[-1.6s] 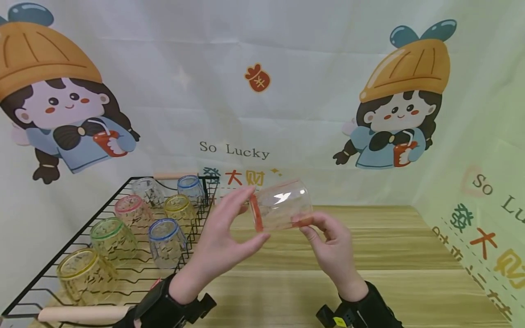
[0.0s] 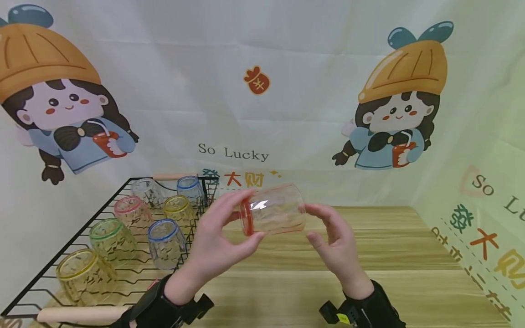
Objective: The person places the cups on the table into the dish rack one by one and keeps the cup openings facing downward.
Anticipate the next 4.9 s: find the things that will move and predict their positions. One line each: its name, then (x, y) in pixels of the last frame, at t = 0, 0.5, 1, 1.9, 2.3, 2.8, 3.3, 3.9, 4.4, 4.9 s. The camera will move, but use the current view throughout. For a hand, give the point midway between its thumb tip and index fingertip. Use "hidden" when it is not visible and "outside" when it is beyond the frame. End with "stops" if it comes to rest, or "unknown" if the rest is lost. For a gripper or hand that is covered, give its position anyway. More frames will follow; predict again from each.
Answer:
clear glass cup with red base: (273, 210) (259, 211) (248, 211) (224, 214) (210, 216) (194, 221) (183, 229) (160, 246) (149, 259) (141, 269)
left hand: (253, 209) (240, 208) (230, 207) (209, 210) (196, 210) (181, 214) (174, 221) (158, 233) (153, 244) (146, 252)
right hand: (298, 215) (295, 215) (296, 216) (305, 222) (312, 224) (316, 225) (320, 228) (322, 229) (323, 231) (326, 229)

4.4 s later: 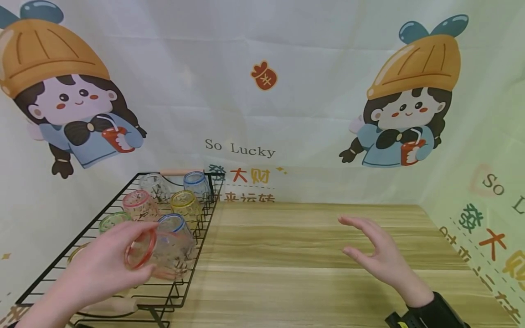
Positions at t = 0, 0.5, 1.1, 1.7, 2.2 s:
clear glass cup with red base: (157, 253) (150, 262) (148, 266) (153, 273) (158, 275)
left hand: (162, 238) (154, 246) (152, 248) (159, 253) (164, 261)

